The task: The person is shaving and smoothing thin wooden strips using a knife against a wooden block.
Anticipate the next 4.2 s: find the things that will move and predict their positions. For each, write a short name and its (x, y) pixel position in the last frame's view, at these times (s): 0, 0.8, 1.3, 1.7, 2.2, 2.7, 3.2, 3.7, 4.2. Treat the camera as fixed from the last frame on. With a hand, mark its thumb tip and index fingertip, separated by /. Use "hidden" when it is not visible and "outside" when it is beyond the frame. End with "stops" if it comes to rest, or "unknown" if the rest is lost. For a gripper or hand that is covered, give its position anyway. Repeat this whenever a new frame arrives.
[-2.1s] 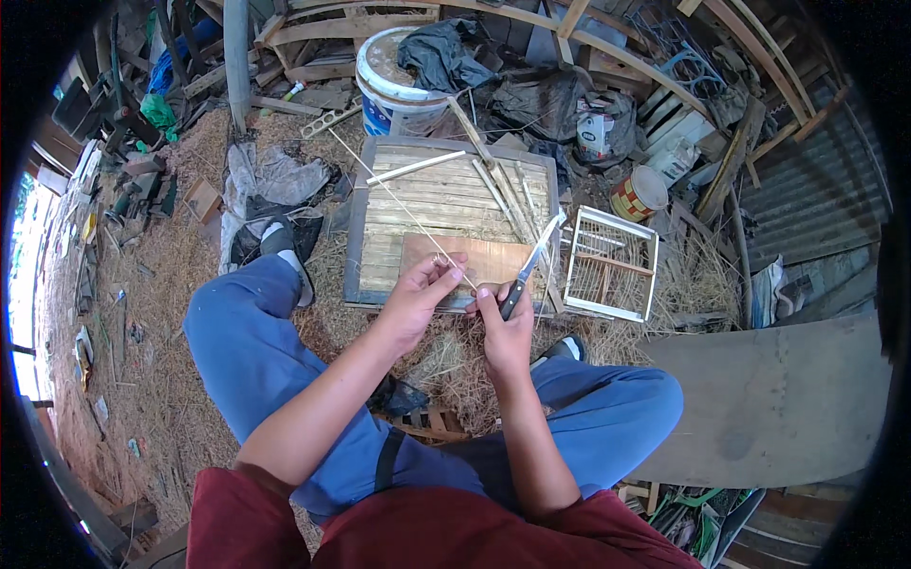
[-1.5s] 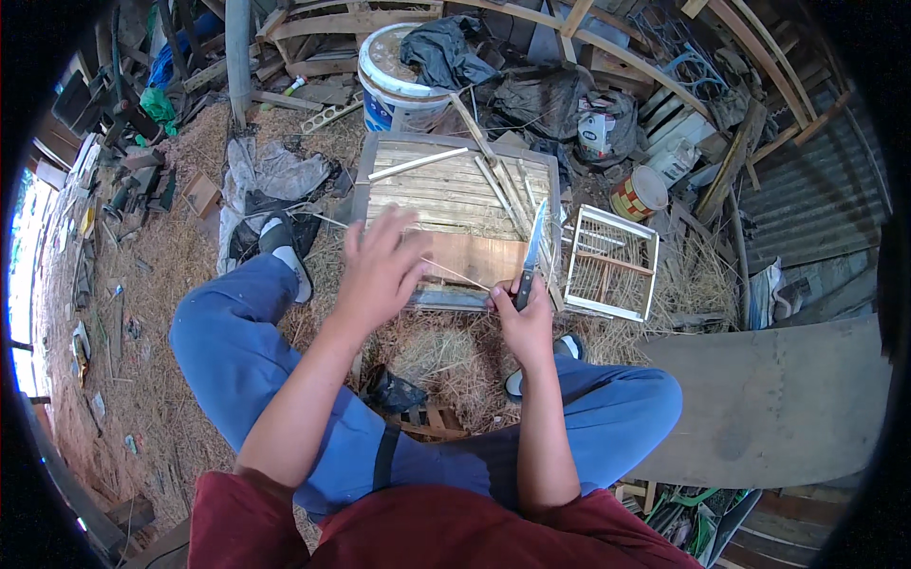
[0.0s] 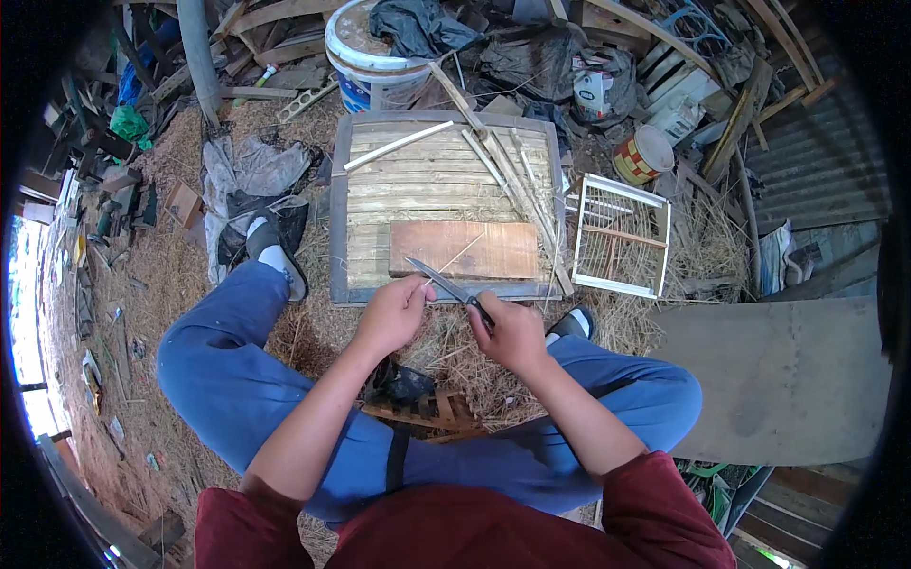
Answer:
black-handled knife: (451, 289) (475, 278) (466, 279) (480, 272) (517, 259) (481, 271) (491, 266) (494, 265) (464, 281)
thin wooden strip: (423, 286) (416, 291) (418, 291) (416, 293) (403, 306) (418, 296) (413, 299) stops
left hand: (423, 288)/(428, 295) (416, 293)/(420, 300) (417, 293)/(420, 298) (418, 290)/(420, 296) (407, 301)/(410, 310) (419, 296)/(421, 309) stops
right hand: (476, 303)/(492, 307) (503, 289)/(513, 297) (480, 303)/(495, 307) (496, 292)/(511, 298) (525, 278)/(534, 288) (489, 295)/(502, 302) (498, 293)/(513, 300) (497, 291)/(510, 298) (486, 296)/(500, 303)

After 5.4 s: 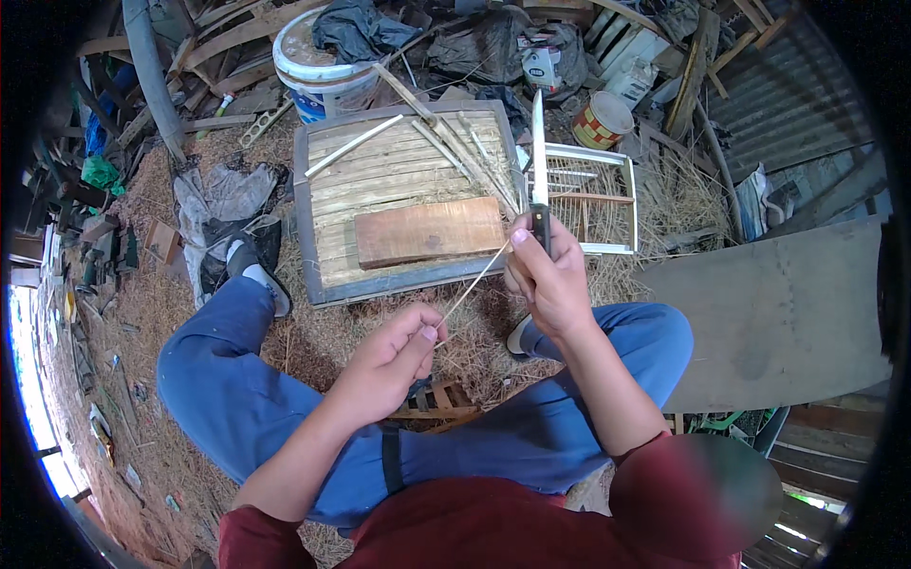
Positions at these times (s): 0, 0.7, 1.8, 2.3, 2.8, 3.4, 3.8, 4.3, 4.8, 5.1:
black-handled knife: (539, 178) (573, 148) (573, 148) (572, 149) (571, 149) (548, 156) (516, 197) (462, 254) (447, 267) (449, 264)
thin wooden strip: (431, 336) (459, 348) (456, 338) (454, 338) (454, 334) (441, 338) (447, 290) (422, 278) stops
left hand: (434, 327)/(443, 335) (463, 337)/(469, 354) (466, 336)/(467, 339) (467, 338)/(464, 337) (466, 332)/(464, 335) (465, 305)/(470, 323) (457, 277)/(463, 292) (425, 268)/(429, 279) (422, 266)/(423, 281) (421, 268)/(423, 284)
right hand: (515, 229)/(512, 233) (543, 207)/(539, 212) (547, 203)/(538, 205) (546, 204)/(536, 203) (543, 203)/(535, 203) (523, 217)/(518, 222) (502, 221)/(497, 236) (479, 272)/(490, 276) (466, 285)/(483, 288) (471, 277)/(491, 282)

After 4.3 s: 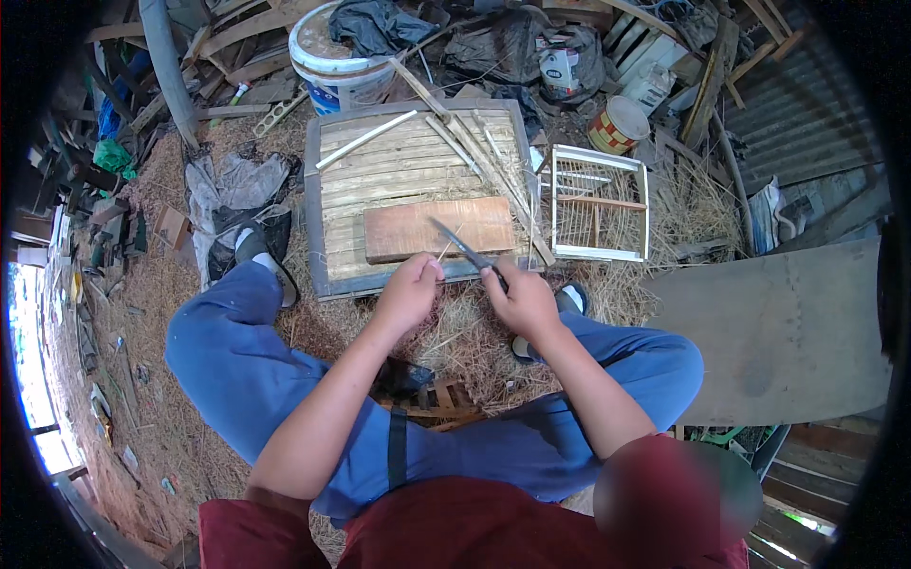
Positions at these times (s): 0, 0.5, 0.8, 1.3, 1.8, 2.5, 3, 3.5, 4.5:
black-handled knife: (470, 253) (455, 266) (456, 263) (461, 260) (452, 267) (479, 242) (461, 255) (468, 247) (446, 265)
thin wooden strip: (428, 276) (421, 277) (421, 278) (420, 281) (413, 294) (411, 296) (410, 293) (408, 294) (409, 284)
right hand: (486, 272)/(497, 277) (472, 285)/(490, 288) (478, 277)/(498, 283) (477, 279)/(495, 286) (476, 276)/(494, 281) (492, 260)/(504, 268) (475, 276)/(490, 280) (477, 269)/(494, 277) (468, 279)/(483, 283)

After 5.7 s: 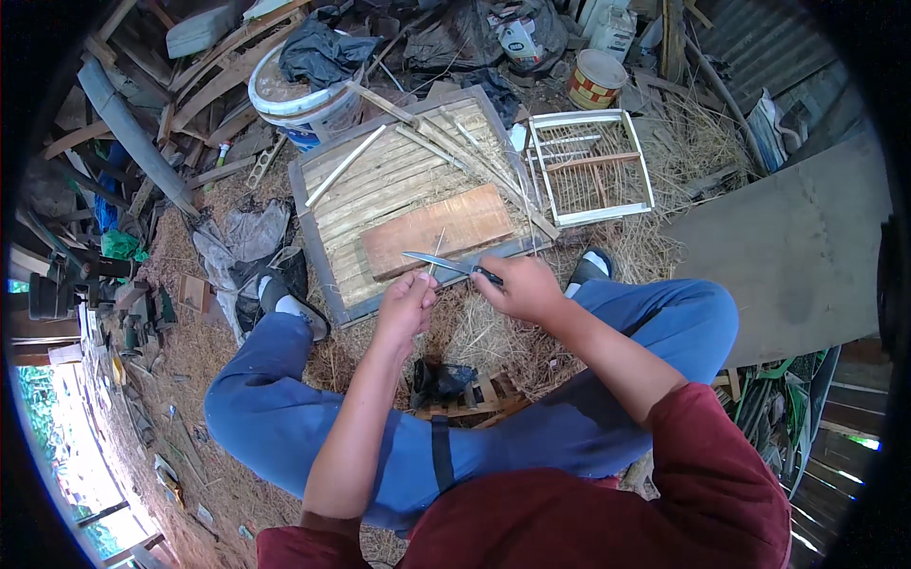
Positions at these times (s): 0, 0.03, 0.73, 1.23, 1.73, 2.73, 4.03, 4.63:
black-handled knife: (454, 266) (455, 263) (454, 266) (466, 250) (469, 239) (465, 252) stops
right hand: (476, 279)/(487, 272) (476, 277)/(488, 270) (480, 272)/(488, 268) (487, 259)/(500, 260) (486, 253)/(487, 260) (481, 266)/(488, 268) (475, 275)/(479, 276) (480, 263)/(487, 267)

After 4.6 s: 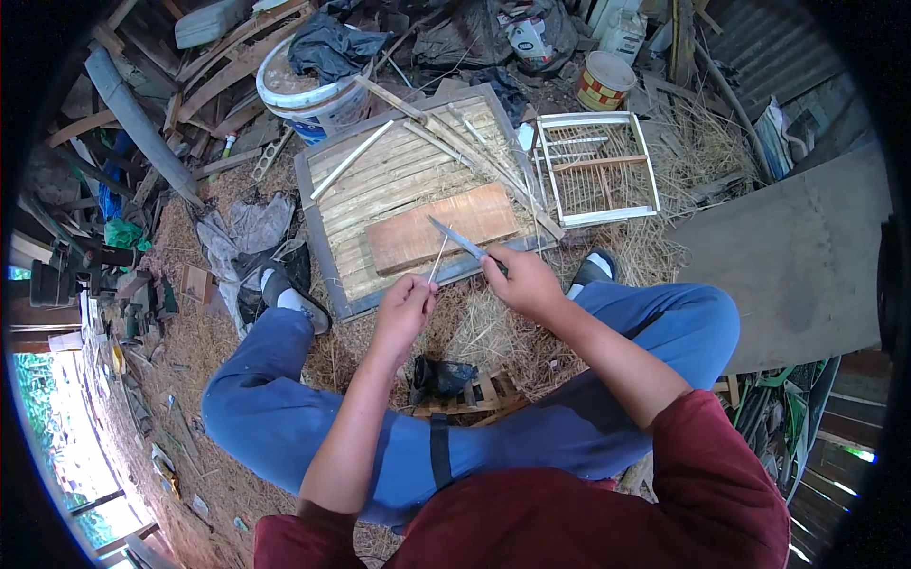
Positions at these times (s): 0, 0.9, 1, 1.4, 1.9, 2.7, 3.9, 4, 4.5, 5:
black-handled knife: (468, 246) (458, 275) (471, 244) (468, 247) (500, 197) (443, 149) (459, 57) (466, 52) (451, 51) (490, 21)
thin wooden strip: (424, 293) (419, 300) (418, 301) (418, 299) (425, 290) (407, 238) (387, 185) (389, 177) (407, 185) (392, 191)
left hand: (427, 281)/(436, 288) (419, 296)/(424, 301) (419, 295)/(424, 302) (419, 296)/(424, 303) (425, 288)/(430, 295) (416, 244)/(409, 235) (392, 174)/(401, 175) (397, 172)/(402, 173) (411, 193)/(409, 196) (385, 205)/(380, 202)
right hand: (484, 261)/(491, 266) (473, 283)/(481, 286) (479, 271)/(485, 274) (479, 272)/(482, 273) (495, 227)/(495, 231) (441, 186)/(448, 193) (471, 97)/(472, 113) (481, 92)/(480, 110) (451, 100)/(453, 109) (486, 64)/(480, 82)

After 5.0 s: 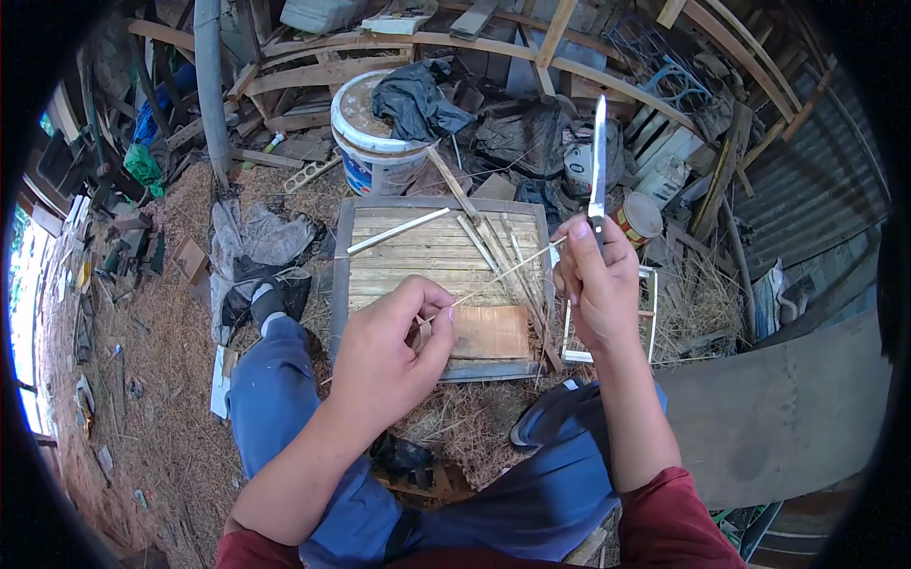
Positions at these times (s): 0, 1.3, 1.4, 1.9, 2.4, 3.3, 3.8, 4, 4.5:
black-handled knife: (598, 181) (490, 252) (542, 214) (492, 254) (450, 286) (549, 209) (488, 271) (490, 272) (483, 288)
thin wooden strip: (455, 303) (459, 288) (458, 289) (442, 296) (435, 295) (433, 286) (371, 231) (372, 230) (419, 268)
left hand: (445, 313)/(441, 309) (450, 298)/(455, 297) (452, 297)/(459, 298) (440, 300)/(447, 302) (432, 300)/(439, 302) (425, 285)/(433, 288) (372, 235)/(376, 233) (372, 235)/(377, 232) (417, 273)/(418, 269)
right hand: (579, 221)/(564, 231) (523, 286)/(523, 289) (544, 270)/(541, 275) (520, 287)/(514, 292) (485, 309)/(485, 313) (553, 254)/(547, 274) (459, 320)/(476, 317) (455, 328)/(476, 320) (482, 326)/(481, 325)

